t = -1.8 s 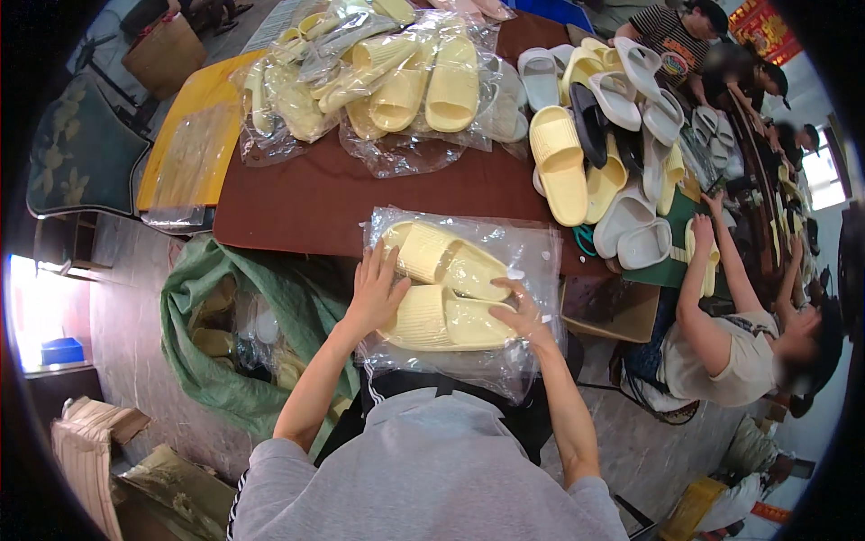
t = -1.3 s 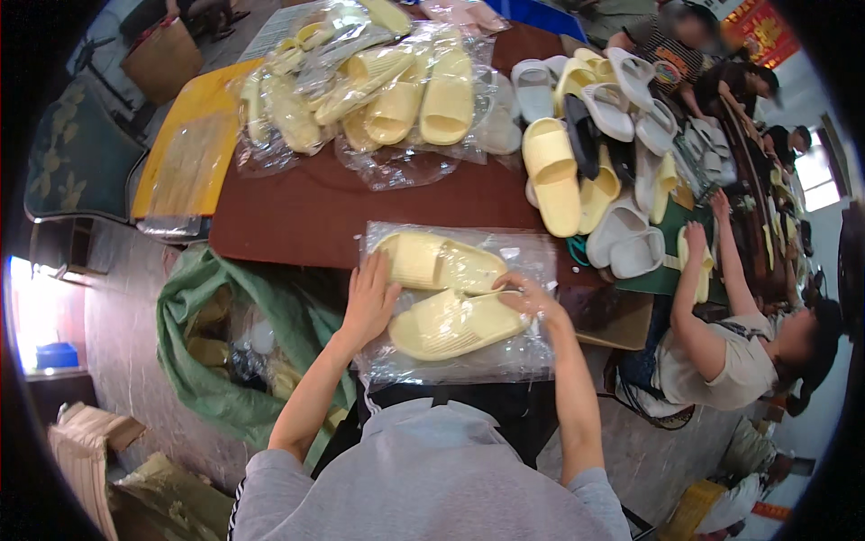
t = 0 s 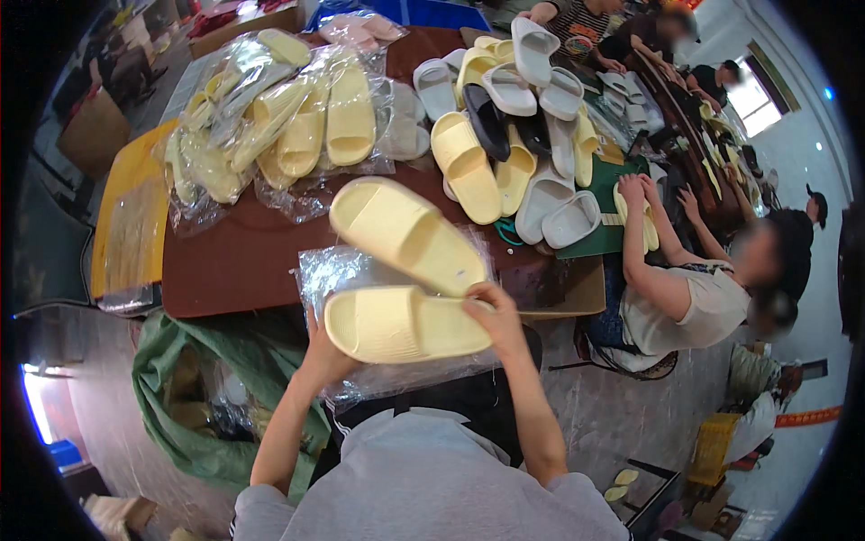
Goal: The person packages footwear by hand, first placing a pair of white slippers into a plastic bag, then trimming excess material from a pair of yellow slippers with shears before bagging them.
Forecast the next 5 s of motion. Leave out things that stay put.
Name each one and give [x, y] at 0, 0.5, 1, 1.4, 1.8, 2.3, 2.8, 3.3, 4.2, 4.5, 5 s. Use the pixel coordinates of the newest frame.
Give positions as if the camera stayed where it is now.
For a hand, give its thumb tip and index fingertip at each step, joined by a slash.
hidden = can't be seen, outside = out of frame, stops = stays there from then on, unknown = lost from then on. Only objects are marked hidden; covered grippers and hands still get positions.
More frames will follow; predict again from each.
yellow slipper: [408, 235] [391, 265] stops
teal-handled scissors: [508, 231] [508, 231] [485, 237] [499, 251] [525, 277] [465, 308] [444, 302] [445, 242] [413, 189] stops
left hand: [369, 348]/[363, 307] [321, 347]/[317, 327] [413, 324]/[404, 292] [420, 321]/[409, 299] [409, 322]/[416, 306] [406, 327]/[422, 304] [404, 328]/[420, 302] [403, 328]/[415, 300] [431, 337]/[438, 298] [416, 325]/[432, 292] [394, 320]/[404, 281]
right hand: [463, 305]/[465, 296] [494, 258]/[491, 245] [489, 245]/[492, 225] [500, 258]/[505, 238] [525, 285]/[531, 260] [472, 317]/[473, 287] [452, 314]/[450, 286] [447, 250]/[451, 227] [423, 312]/[416, 289] [417, 300]/[407, 300] [566, 306]/[551, 310]

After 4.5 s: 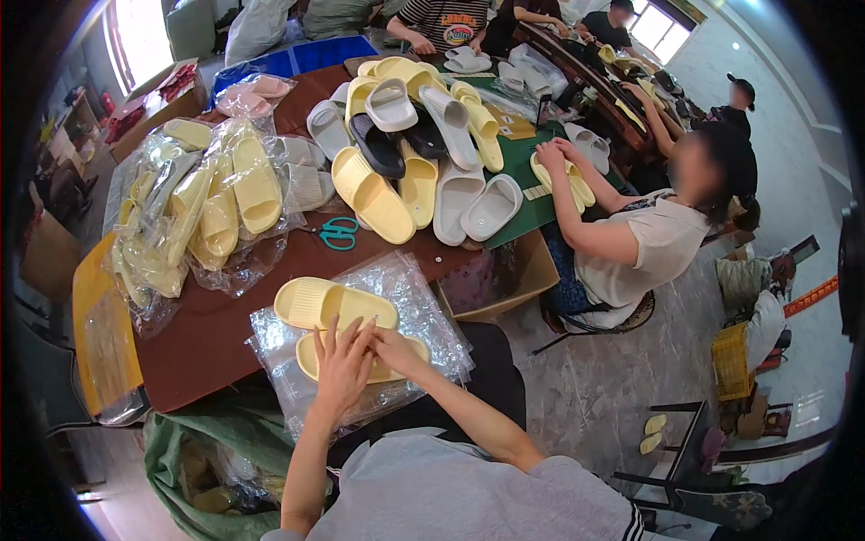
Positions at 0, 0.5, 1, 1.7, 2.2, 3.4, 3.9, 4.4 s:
yellow slipper: [337, 304] [337, 304] [337, 304] [337, 304] [337, 304] [337, 304] [337, 304] [337, 282]
left hand: [368, 357]/[370, 323] [349, 359]/[345, 321] [354, 359]/[350, 322] [355, 358]/[351, 322] [352, 358]/[348, 322] [351, 362]/[348, 324] [351, 361]/[347, 325] [359, 360]/[343, 329]
right hand: [364, 334]/[357, 337] [508, 293]/[495, 301] [452, 303]/[452, 289] [381, 315]/[378, 310] [377, 315]/[375, 308] [440, 258]/[445, 257] [374, 272]/[377, 268] [320, 304]/[306, 286]

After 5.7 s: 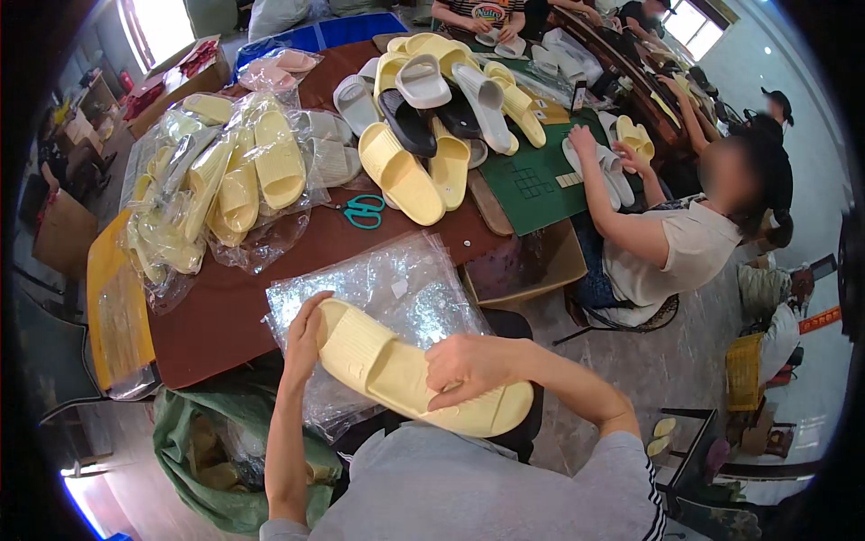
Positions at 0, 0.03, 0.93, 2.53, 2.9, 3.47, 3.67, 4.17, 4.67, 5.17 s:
yellow slipper: [453, 392] [452, 394] [398, 354] [502, 187] stops
yellow slipper: [372, 356] [372, 358] [331, 343] [529, 173] stops
clear plastic bag: hidden hidden hidden [203, 194] [203, 194] [203, 194] [203, 194] [188, 210] [198, 325] [335, 330]
yellow slipper: hidden hidden hidden [206, 171] [206, 171] [206, 171] [206, 171] [194, 182] [191, 299] [317, 310]
yellow slipper: hidden hidden hidden [198, 209] [198, 209] [198, 209] [198, 209] [180, 235] [243, 345] [315, 371]
left hand: [312, 309]/[325, 295] [315, 311]/[328, 299] [282, 310]/[292, 299] [320, 387]/[298, 360] [343, 400]/[319, 368] [296, 352]/[284, 329] [206, 251]/[185, 247] [153, 187]/[170, 192] [80, 247]/[90, 227] [360, 233]/[386, 242]
right hand: [435, 408]/[456, 387] [432, 410]/[453, 388] [440, 363]/[424, 320] [410, 329]/[398, 303] [422, 346]/[417, 314] stops

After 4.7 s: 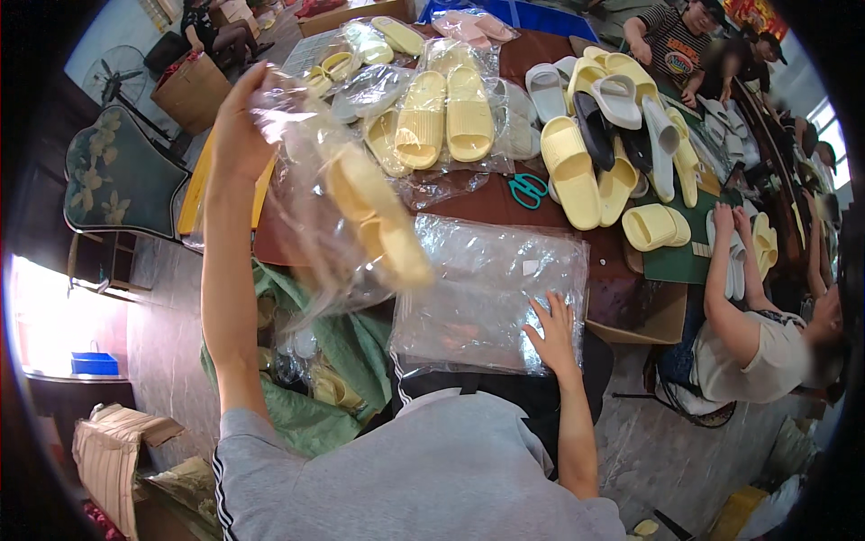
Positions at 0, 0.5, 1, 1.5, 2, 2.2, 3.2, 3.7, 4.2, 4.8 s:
clear plastic bag: [345, 210] [479, 277] [497, 285] [493, 281] [486, 276] [491, 275] [496, 288] stops
yellow slipper: [354, 183] [466, 252] [485, 247] [484, 247] [490, 242] [500, 241] [503, 262] [508, 264] [580, 297] [537, 265]
yellow slipper: [395, 246] [443, 304] [455, 285] [457, 283] [456, 280] [468, 284] [477, 306] [496, 313] [580, 347] [522, 318]
left hand: [257, 80]/[279, 69] [553, 204]/[567, 224] [419, 262]/[415, 238] [428, 280]/[420, 250] [418, 271]/[410, 244] [406, 279]/[397, 250] [402, 313]/[410, 287] [442, 272]/[441, 245] [457, 281]/[446, 245] [441, 267]/[439, 247]
right hand: [526, 329]/[533, 302] [525, 330]/[534, 304] [599, 307]/[595, 296] [518, 297]/[512, 277] [480, 280]/[471, 262] [495, 292]/[487, 267] [502, 300]/[492, 288] [513, 307]/[507, 298] [592, 332]/[588, 320] [541, 308]/[540, 299]

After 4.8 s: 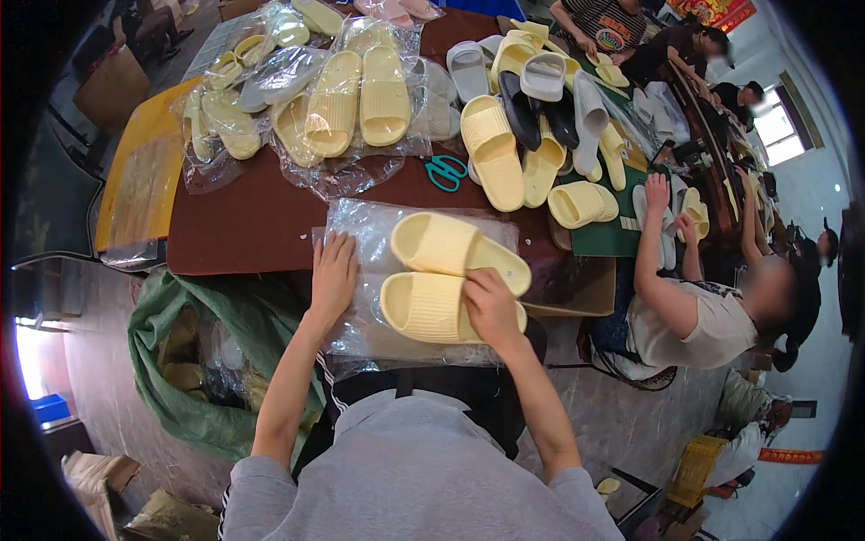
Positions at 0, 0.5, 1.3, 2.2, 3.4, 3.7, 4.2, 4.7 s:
teal-handled scissors: [442, 169] [442, 169] [439, 189] [499, 320] [487, 314] stops
yellow slipper: [458, 252] [436, 257] stops
yellow slipper: [447, 308] [433, 312] stops
left hand: [356, 261]/[352, 239] [406, 293]/[391, 252] [406, 294]/[395, 258] [400, 287]/[395, 265] [396, 285]/[396, 268] [389, 280]/[395, 270] stops
right hand: [467, 296]/[465, 287] [473, 265]/[465, 262] [454, 202]/[454, 186] [504, 329]/[512, 299] [490, 327]/[499, 298] [485, 335]/[490, 305] stops

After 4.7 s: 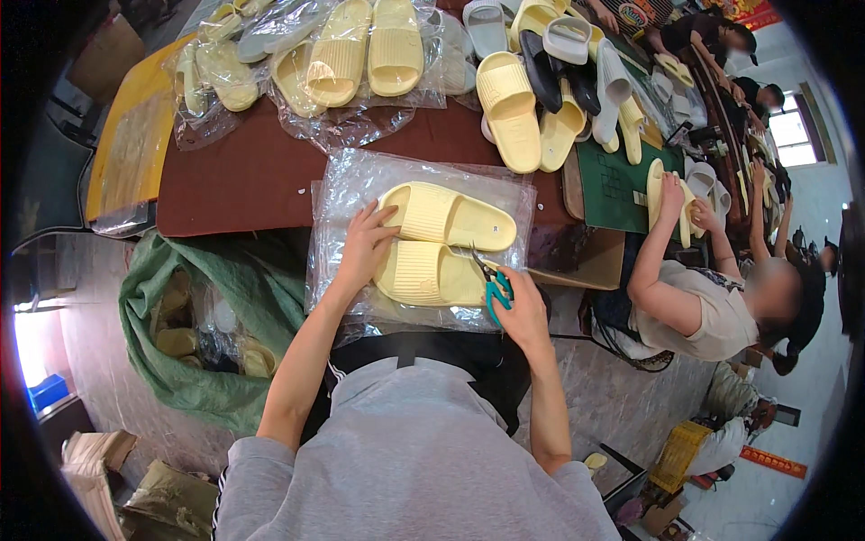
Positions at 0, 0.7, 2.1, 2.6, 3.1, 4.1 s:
teal-handled scissors: [492, 281] [484, 273] [455, 137] stops
right hand: [491, 298]/[502, 269] [486, 291]/[495, 260] [497, 230]/[502, 223] [494, 228]/[500, 223] [495, 228]/[500, 224] [501, 227]/[504, 225]

